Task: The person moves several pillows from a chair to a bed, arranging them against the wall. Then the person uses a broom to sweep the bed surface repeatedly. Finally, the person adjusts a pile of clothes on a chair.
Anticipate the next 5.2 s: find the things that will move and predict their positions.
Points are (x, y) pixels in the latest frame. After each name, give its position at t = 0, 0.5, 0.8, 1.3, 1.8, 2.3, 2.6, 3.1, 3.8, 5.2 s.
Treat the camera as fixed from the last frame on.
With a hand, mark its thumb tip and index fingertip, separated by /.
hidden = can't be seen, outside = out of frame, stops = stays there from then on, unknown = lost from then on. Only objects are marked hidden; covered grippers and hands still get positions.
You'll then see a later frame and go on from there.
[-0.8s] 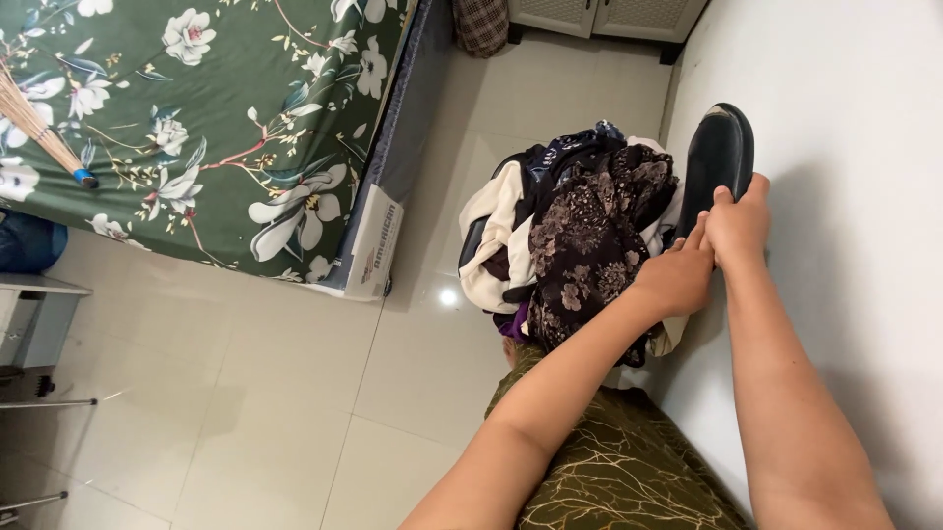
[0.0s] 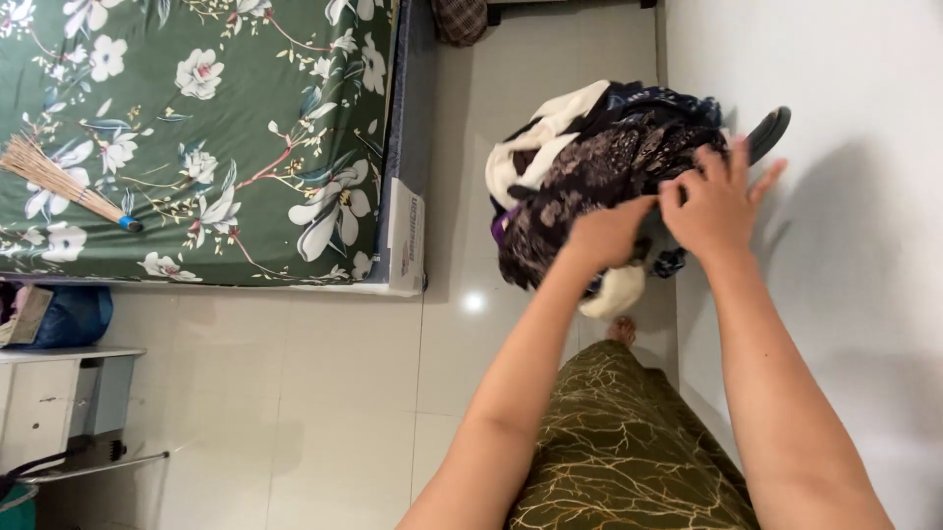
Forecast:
dark chair piled with clothes: (619, 184) (598, 195) (597, 193) (601, 178) (603, 122) (582, 66) (558, 19) outside outside outside
left hand: (630, 240)/(657, 202) (573, 224)/(588, 198) (594, 263)/(595, 207) (604, 226)/(600, 198) (595, 164)/(597, 154) (571, 148)/(567, 99) (561, 88)/(555, 52) (505, 41)/outside outside outside
right hand: (669, 181)/(671, 192) (625, 235)/(613, 201) (607, 234)/(608, 191) (607, 195)/(628, 196) (620, 132)/(629, 143) (579, 77)/(595, 81) (570, 23)/(590, 23) outside outside outside

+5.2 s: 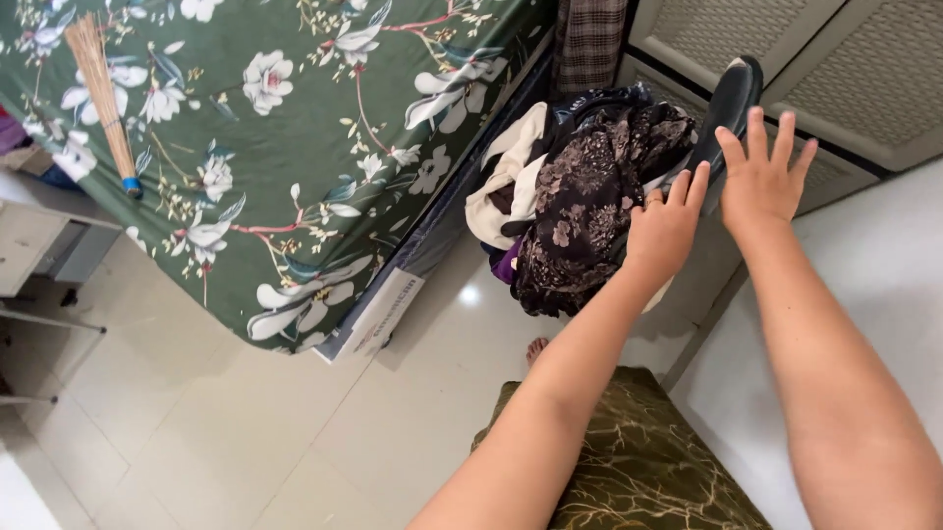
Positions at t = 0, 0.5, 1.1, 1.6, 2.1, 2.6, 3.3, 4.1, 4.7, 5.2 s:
dark chair piled with clothes: (604, 194) (640, 193) (640, 193) hidden hidden hidden hidden hidden hidden hidden
left hand: (683, 211)/(702, 166) (607, 214)/(578, 179) (293, 306)/(252, 288) (250, 324)/(217, 312) (195, 338)/(161, 329) (47, 409)/(9, 406) outside outside outside outside
right hand: (738, 171)/(721, 136) (609, 175)/(614, 139) (305, 276)/(312, 233) (261, 314)/(262, 275) (225, 319)/(222, 280) (82, 386)/(79, 349) outside outside outside outside

